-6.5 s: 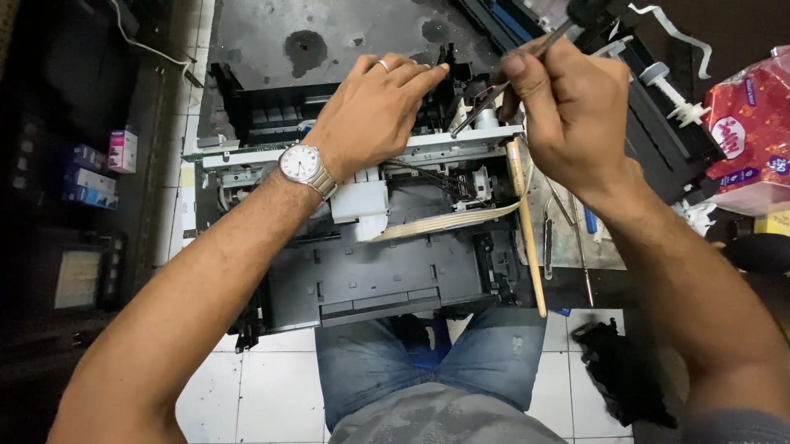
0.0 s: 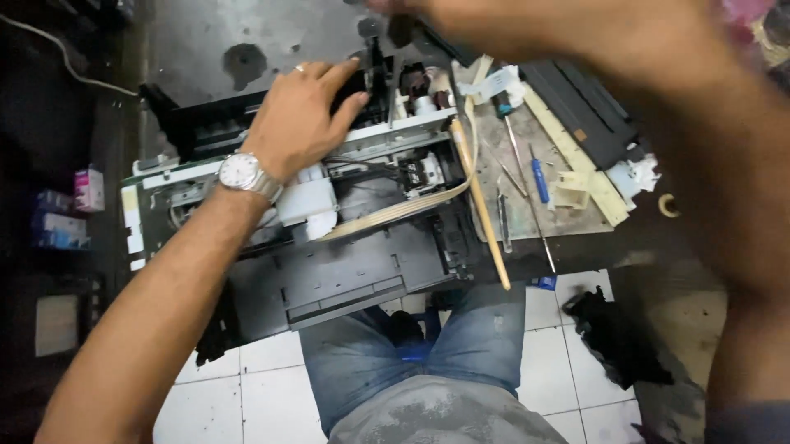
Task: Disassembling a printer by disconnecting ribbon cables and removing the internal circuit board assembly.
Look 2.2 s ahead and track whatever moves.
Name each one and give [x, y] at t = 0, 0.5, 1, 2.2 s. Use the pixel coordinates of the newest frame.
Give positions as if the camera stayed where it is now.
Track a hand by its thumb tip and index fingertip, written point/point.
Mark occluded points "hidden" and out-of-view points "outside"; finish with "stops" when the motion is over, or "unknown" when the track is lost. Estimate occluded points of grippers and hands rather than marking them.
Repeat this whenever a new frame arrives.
long black-handled screwdriver: hidden hidden [741, 121] [721, 107]
left hand: [364, 93]/[356, 58] [365, 91]/[353, 55] [382, 69]/[383, 56] [509, 150]/[534, 135]

